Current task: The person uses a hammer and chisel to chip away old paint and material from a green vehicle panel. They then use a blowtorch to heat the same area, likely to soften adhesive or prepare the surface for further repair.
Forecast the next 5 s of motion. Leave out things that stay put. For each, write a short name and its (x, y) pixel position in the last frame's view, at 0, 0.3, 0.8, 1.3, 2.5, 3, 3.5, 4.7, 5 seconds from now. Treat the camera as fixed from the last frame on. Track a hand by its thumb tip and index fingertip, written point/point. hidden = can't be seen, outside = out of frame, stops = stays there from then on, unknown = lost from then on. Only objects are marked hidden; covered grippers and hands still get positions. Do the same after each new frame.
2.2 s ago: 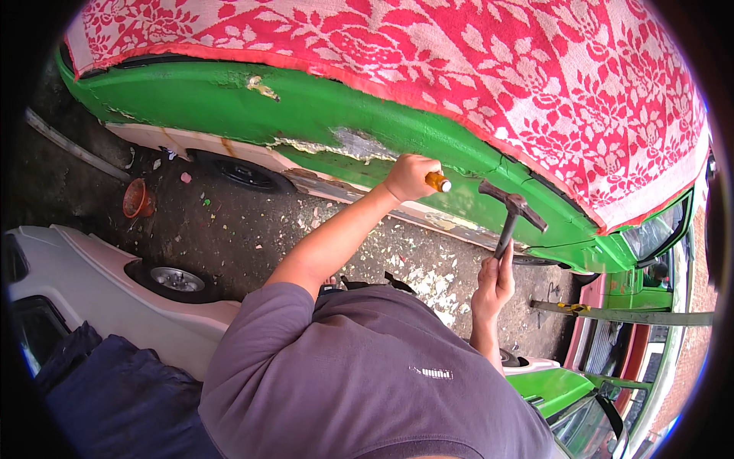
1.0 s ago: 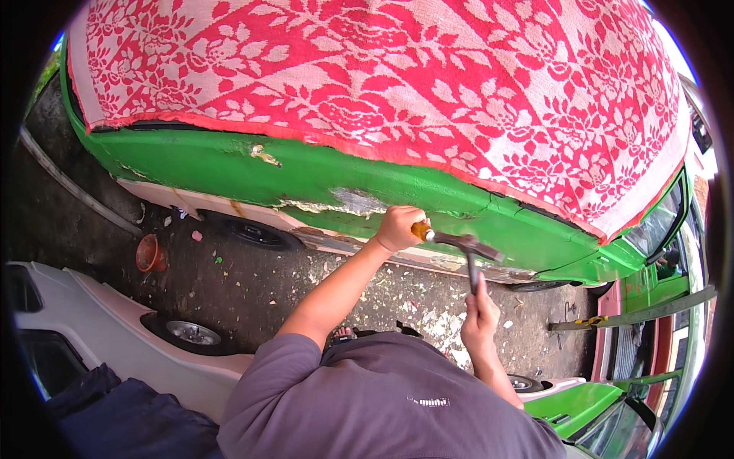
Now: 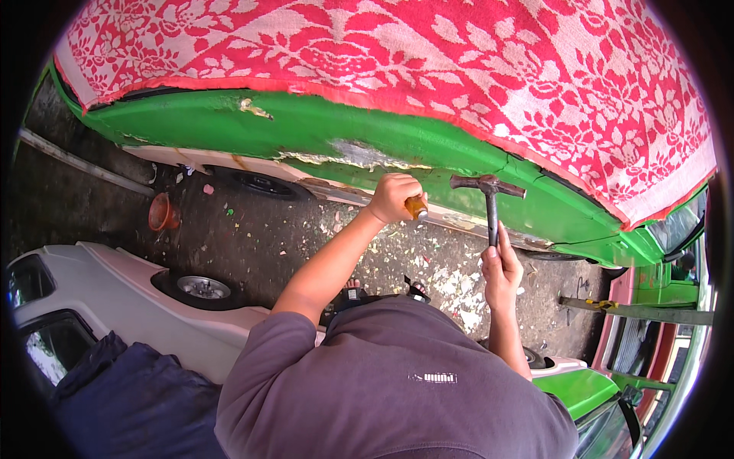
metal hammer: (491, 200) (490, 199) (489, 200) (452, 230) (476, 221) (488, 226) (499, 228) (506, 229) (492, 219)
chisel with amber handle: (413, 204) (414, 199) (416, 200) (417, 192) (416, 192) (430, 205) (431, 202) (435, 200) (441, 197)
left hand: (423, 194)/(410, 196) (423, 191)/(411, 194) (425, 192)/(413, 194) (428, 188)/(415, 190) (425, 189)/(417, 188) (437, 201)/(427, 199) (438, 199)/(431, 196) (446, 193)/(432, 194) (447, 192)/(437, 190)
right hand: (488, 250)/(497, 224) (487, 249)/(497, 223) (486, 251)/(495, 225) (468, 267)/(475, 244) (468, 267)/(480, 244) (475, 275)/(491, 251) (483, 277)/(499, 253) (489, 278)/(507, 254) (487, 269)/(502, 245)

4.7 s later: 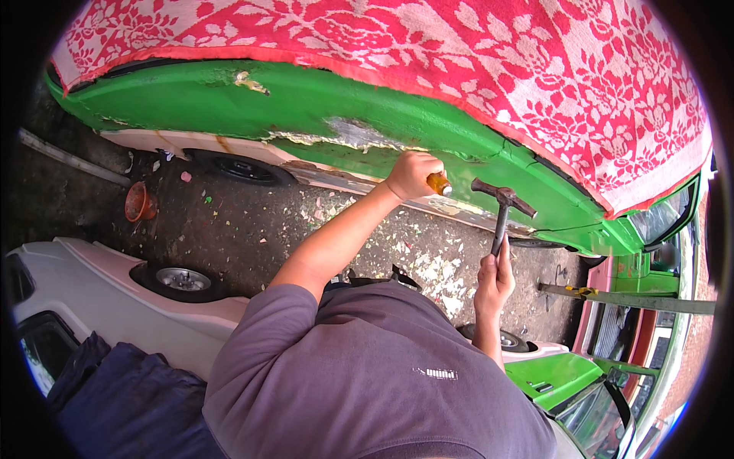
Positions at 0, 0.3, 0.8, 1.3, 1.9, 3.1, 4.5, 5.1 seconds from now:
metal hammer: (503, 211) (491, 201) (509, 198) (536, 185) (512, 191) (479, 201) (506, 230) (480, 213)
chisel with amber handle: (435, 181) (439, 178) (442, 162) (444, 170) (439, 171) (435, 172) (437, 178) (444, 176)
left hand: (445, 174)/(431, 175) (445, 174)/(436, 171) (448, 161)/(439, 158) (452, 169)/(444, 167) (446, 168)/(438, 167) (441, 172)/(434, 169) (444, 177)/(439, 174) (447, 175)/(442, 172)
right hand: (488, 258)/(504, 236) (486, 249)/(500, 226) (493, 244)/(509, 219) (517, 237)/(535, 214) (501, 240)/(516, 217) (481, 248)/(495, 224) (477, 259)/(491, 241) (478, 251)/(492, 232)

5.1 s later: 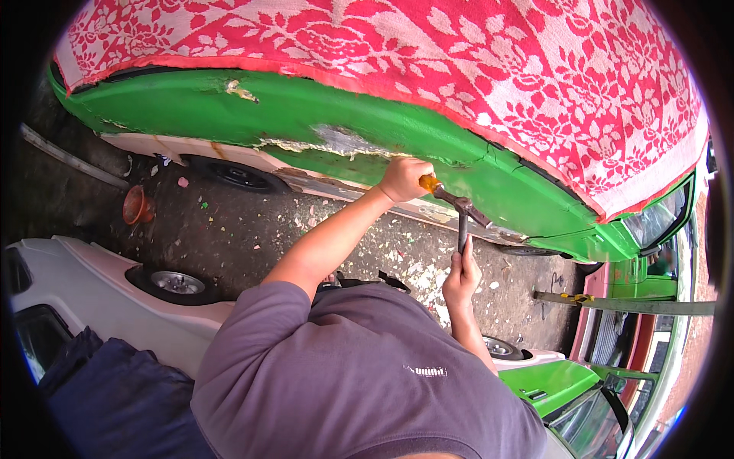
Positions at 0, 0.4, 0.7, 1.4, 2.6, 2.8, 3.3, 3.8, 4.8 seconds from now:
metal hammer: (463, 217) (499, 210) (486, 181) (479, 210) (491, 208) (497, 198) (489, 185) (458, 188) (478, 184)
chisel with amber handle: (427, 181) (427, 170) (431, 161) (411, 200) (428, 175) (430, 173) (434, 170) (435, 160) (434, 166)
left hand: (430, 180)/(424, 177) (436, 170)/(427, 166) (441, 166)/(429, 160) (418, 203)/(412, 195) (434, 179)/(426, 172) (438, 178)/(428, 171) (442, 174)/(430, 167) (441, 166)/(429, 160) (442, 174)/(430, 166)
right hand: (462, 255)/(475, 236) (474, 246)/(488, 225) (479, 227)/(492, 204) (474, 256)/(484, 233) (472, 244)/(485, 224) (482, 241)/(496, 221) (485, 227)/(495, 206) (472, 226)/(479, 204) (490, 224)/(498, 203)

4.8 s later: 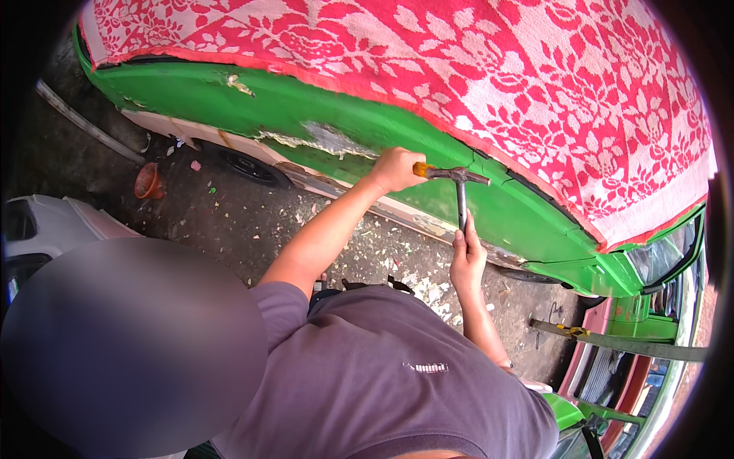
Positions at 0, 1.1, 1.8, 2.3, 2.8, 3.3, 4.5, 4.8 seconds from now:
metal hammer: (461, 190) (479, 183) (456, 187) (472, 193) (481, 189) (467, 181) (452, 164) (454, 161)
chisel with amber handle: (420, 169) (415, 163) (408, 168) (404, 184) (400, 187) (399, 191) (384, 200) (390, 197)
left hand: (427, 178)/(416, 168) (422, 169)/(411, 161) (417, 171)/(405, 166) (413, 184)/(402, 180) (407, 189)/(399, 186) (410, 188)/(396, 186) (391, 199)/(381, 194) (399, 197)/(388, 191)
right hand: (469, 233)/(480, 212) (470, 225)/(481, 204) (457, 227)/(469, 206) (468, 235)/(477, 214) (476, 231)/(484, 211) (467, 224)/(472, 203) (459, 207)/(461, 187) (463, 204)/(465, 186)

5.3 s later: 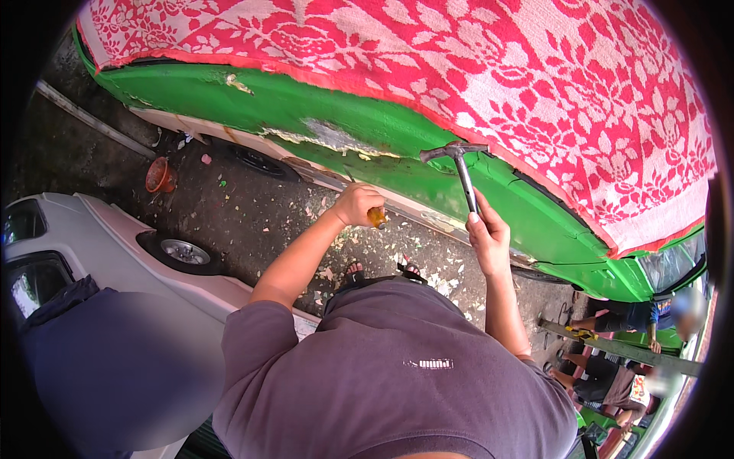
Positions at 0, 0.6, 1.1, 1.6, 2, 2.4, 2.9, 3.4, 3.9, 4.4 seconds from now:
metal hammer: (461, 168) (457, 171) (459, 173) (455, 171) (455, 170) (455, 172) (453, 175) (446, 194) (476, 189) (487, 177)
chisel with amber handle: (376, 215) (390, 199) (391, 195) (391, 193) (390, 192) (388, 192) (390, 192) (395, 168) (404, 168) (404, 169)
left hand: (381, 214)/(375, 210) (397, 194)/(386, 192) (400, 192)/(388, 188) (399, 192)/(387, 187) (398, 192)/(387, 187) (396, 189)/(385, 186) (398, 191)/(387, 186) (406, 169)/(396, 165) (413, 169)/(403, 165) (413, 169)/(402, 166)
right hand: (470, 216)/(473, 193) (466, 220)/(468, 196) (466, 222)/(470, 197) (464, 217)/(467, 195) (464, 217)/(467, 193) (465, 218)/(467, 194) (464, 220)/(466, 197) (458, 237)/(462, 212) (472, 233)/(481, 209) (478, 220)/(486, 195)

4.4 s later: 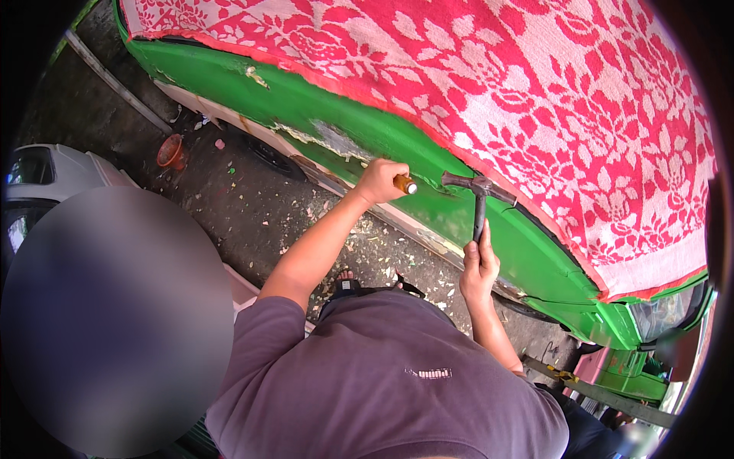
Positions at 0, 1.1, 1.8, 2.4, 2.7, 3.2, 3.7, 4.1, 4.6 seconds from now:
metal hammer: (481, 201) (458, 209) (477, 199) (474, 201) (470, 200) (424, 198) (345, 208) (305, 238) (278, 281)
chisel with amber handle: (401, 182) (404, 196) (395, 205) (380, 199) (385, 202) (333, 226) (283, 260) (262, 283) (272, 328)
left hand: (410, 183)/(400, 178) (410, 196)/(402, 192) (402, 200)/(391, 199) (390, 200)/(382, 198) (393, 200)/(384, 198) (340, 227)/(331, 224) (290, 265)/(278, 259) (270, 285)/(264, 284) (276, 330)/(272, 328)
right hand: (466, 242)/(477, 219) (459, 249)/(467, 227) (476, 241)/(484, 221) (476, 242)/(484, 221) (472, 240)/(478, 220) (439, 230)/(436, 228) (369, 234)/(368, 228) (323, 250)/(327, 246) (297, 280)/(299, 278)

